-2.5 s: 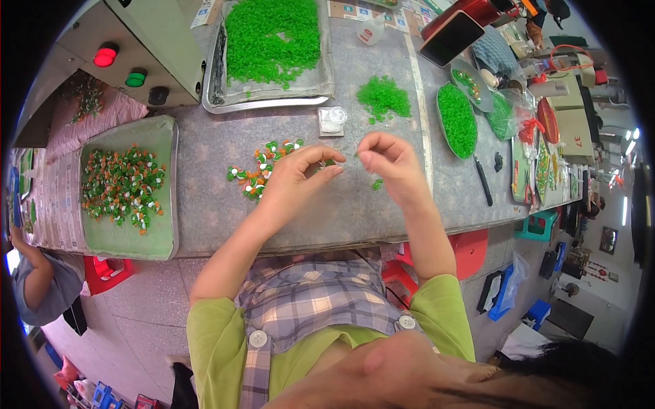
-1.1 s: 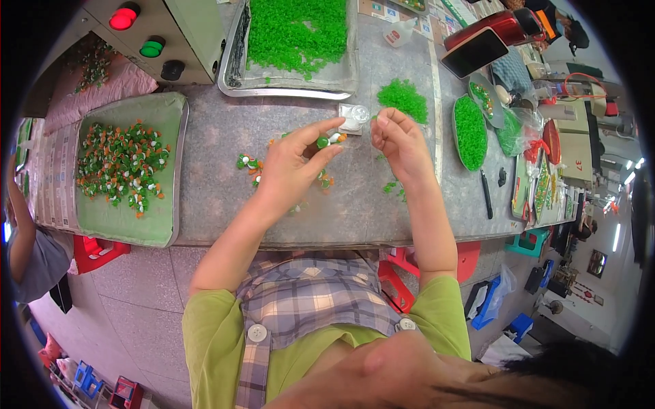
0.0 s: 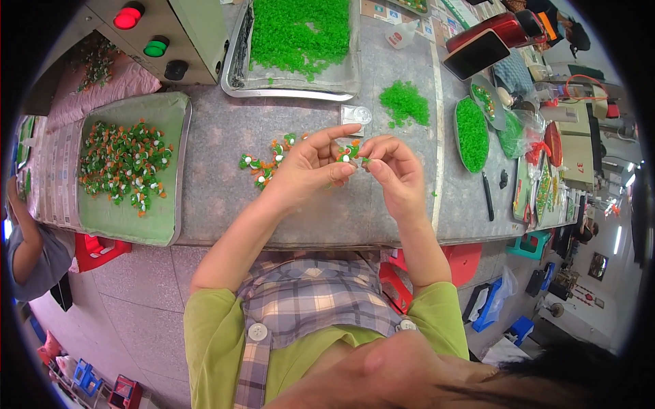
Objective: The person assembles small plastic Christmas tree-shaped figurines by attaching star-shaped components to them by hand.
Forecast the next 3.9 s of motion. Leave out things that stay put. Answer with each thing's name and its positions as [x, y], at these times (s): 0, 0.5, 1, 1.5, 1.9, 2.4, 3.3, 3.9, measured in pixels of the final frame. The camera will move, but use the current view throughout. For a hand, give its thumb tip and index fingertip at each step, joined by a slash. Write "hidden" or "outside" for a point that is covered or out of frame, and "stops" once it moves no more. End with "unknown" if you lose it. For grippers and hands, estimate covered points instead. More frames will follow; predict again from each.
small green, white and orange figurine: [348, 154] [349, 162] [350, 166] [351, 167] [350, 167] [116, 152] hidden hidden
tiny green plastic star: hidden hidden hidden hidden hidden hidden [380, 161] [367, 170]
left hand: [355, 167]/[355, 128] [361, 179]/[351, 146] [362, 183]/[351, 151] [360, 185]/[353, 151] [360, 182]/[352, 151] [128, 145]/[112, 132] [316, 179]/[321, 163] [359, 174]/[358, 167]
right hand: [372, 165]/[372, 162] [368, 163]/[369, 160] [365, 164]/[365, 161] [363, 168]/[365, 167] [363, 165]/[362, 164] [402, 167]/[405, 162] [388, 161]/[383, 159] [372, 164]/[372, 157]

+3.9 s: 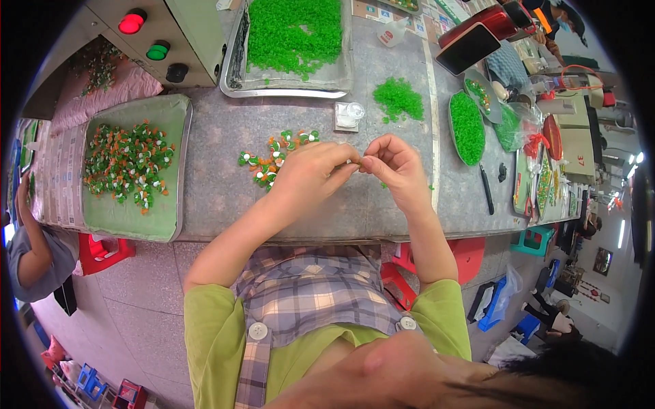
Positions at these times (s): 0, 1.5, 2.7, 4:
left hand: [354, 168]/[353, 161] [345, 155]/[340, 118] [355, 174]/[349, 143] [348, 174]/[359, 138]
right hand: [366, 157]/[366, 151] [356, 132]/[355, 134] [354, 156]/[357, 152] [359, 163]/[371, 162]

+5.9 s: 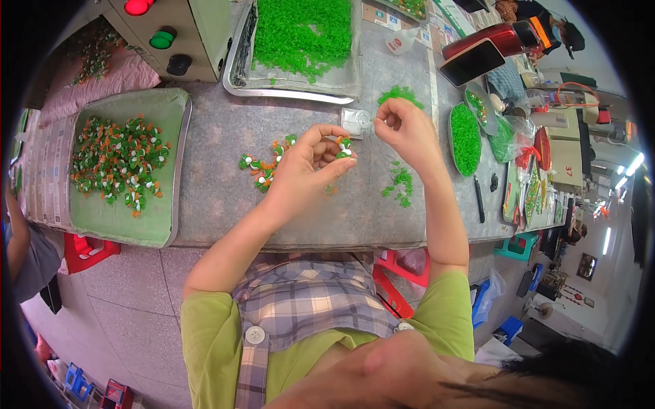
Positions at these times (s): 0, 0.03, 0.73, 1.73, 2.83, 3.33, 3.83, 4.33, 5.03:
small green, white and orange figurine: [344, 147] [344, 147] [346, 151] [349, 157] [347, 166] [344, 155] [352, 168] [336, 134] [344, 141]
tiny green plastic star: [372, 121] [372, 121] [377, 133] hidden hidden hidden hidden hidden hidden
tiny green plastic star: hidden hidden hidden hidden hidden [400, 125] [359, 168] [370, 123] [373, 124]
left hand: [351, 162]/[345, 137] [350, 162]/[345, 136] [353, 168]/[350, 135] [356, 174]/[350, 140] [351, 175]/[348, 137] [340, 155]/[345, 145] [350, 173]/[350, 164] [337, 138]/[341, 121] [346, 151]/[347, 121]
right hand: [379, 123]/[385, 121] [378, 123]/[384, 120] [382, 134]/[388, 132] [362, 160]/[370, 159] [356, 178]/[358, 169] [406, 129]/[409, 125] [366, 166]/[362, 165] [377, 119]/[377, 124] [377, 122]/[379, 125]

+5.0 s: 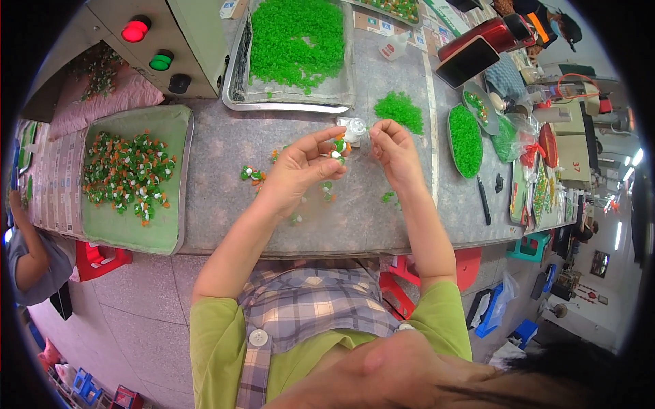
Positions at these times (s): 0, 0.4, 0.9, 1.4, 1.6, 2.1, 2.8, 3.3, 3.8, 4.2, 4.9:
small green, white and orange figurine: [339, 149] [343, 161] [343, 163] [340, 165] [228, 132] hidden hidden hidden hidden hidden hidden
small green, white and orange figurine: [327, 190] [327, 190] [327, 190] [327, 190] [327, 190] [327, 190] [337, 176] [337, 161] [337, 146] [336, 149] [342, 157]
tiny green plastic star: hidden hidden hidden hidden hidden hidden [373, 180] [363, 178] [364, 127] [365, 127] [350, 155]
left hand: [341, 159]/[342, 130] [349, 177]/[341, 140] [352, 179]/[343, 145] [342, 181]/[337, 148] [234, 145]/[220, 118] [225, 144]/[217, 131] [346, 185]/[343, 176] [357, 182]/[353, 177] [338, 157]/[343, 133] [342, 163]/[341, 132] [350, 174]/[343, 143]
right hand: [373, 129]/[375, 132] [355, 162]/[358, 161] [353, 165]/[356, 163] [360, 162]/[360, 162] [408, 165]/[409, 162] [398, 176]/[401, 171] [381, 177]/[374, 172] [369, 178]/[367, 173] [370, 127]/[376, 126] [371, 127]/[376, 125] [356, 159]/[360, 157]

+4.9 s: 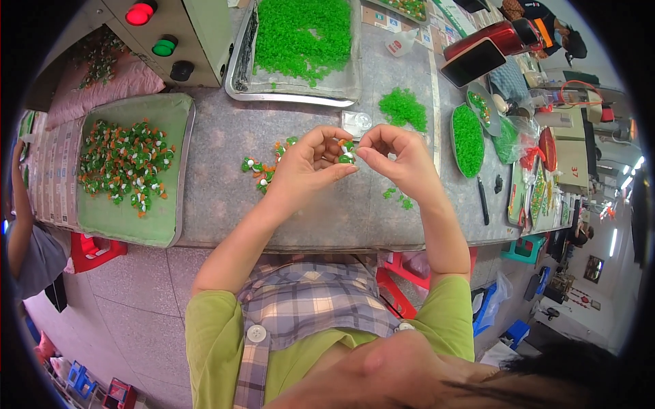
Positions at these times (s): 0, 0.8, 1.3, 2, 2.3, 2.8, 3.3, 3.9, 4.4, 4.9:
small green, white and orange figurine: [347, 151] [350, 156] [350, 159] [344, 164] [344, 155] [344, 153] [348, 162] [349, 162] [346, 155] [345, 162]
tiny green plastic star: hidden hidden hidden hidden hidden hidden hidden hidden [385, 120] [368, 165]
left hand: [354, 169]/[348, 137] [356, 172]/[349, 142] [355, 176]/[354, 144] [340, 156]/[352, 155] [340, 151]/[346, 146] [341, 152]/[345, 146] [346, 161]/[353, 153] [346, 162]/[353, 155] [343, 156]/[351, 149] [348, 167]/[351, 154]
right hand: [361, 154]/[364, 153] [360, 155]/[369, 154] [363, 156]/[368, 160] [363, 169]/[360, 160] [405, 131]/[406, 126] [403, 139]/[404, 134] [401, 135]/[403, 130] [405, 126]/[400, 120] [392, 124]/[393, 121] [376, 164]/[371, 161]

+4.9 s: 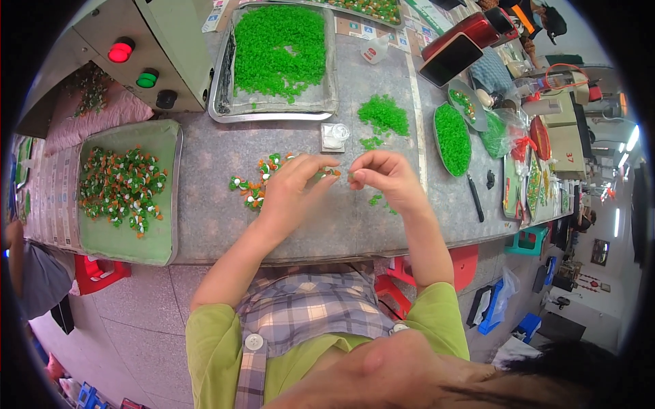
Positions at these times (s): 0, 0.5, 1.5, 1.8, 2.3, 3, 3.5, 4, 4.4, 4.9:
small green, white and orange figurine: [329, 173] [339, 180] [316, 158] [324, 163] [334, 172] [333, 170] [333, 171] [157, 135] hidden hidden
tiny green plastic star: [350, 174] [343, 179] [351, 135] [350, 144] [346, 166] hidden hidden hidden hidden hidden
left hand: [332, 178]/[333, 165] [333, 183]/[333, 176] [322, 164]/[326, 140] [327, 169]/[328, 140] [336, 179]/[341, 153] [335, 176]/[333, 150] [331, 179]/[330, 155] [159, 146]/[156, 128] [152, 152]/[149, 138] [304, 159]/[304, 149]
right hand: [358, 172]/[353, 170] [348, 173]/[346, 174] [358, 131]/[359, 135] [359, 146]/[358, 147] [353, 162]/[353, 162] [342, 173]/[348, 171] [342, 171]/[348, 168] [393, 166]/[396, 163] [382, 170]/[386, 166] [374, 171]/[369, 165]

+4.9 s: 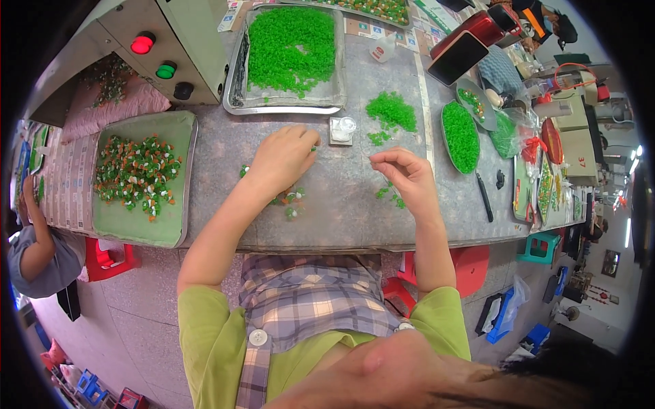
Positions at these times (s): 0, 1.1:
small green, white and orange figurine: [312, 148] [340, 167]
tiny green plastic star: [372, 163] [364, 135]
left hand: [313, 153]/[312, 142] [338, 159]/[339, 161]
right hand: [379, 165]/[375, 159] [365, 136]/[367, 139]

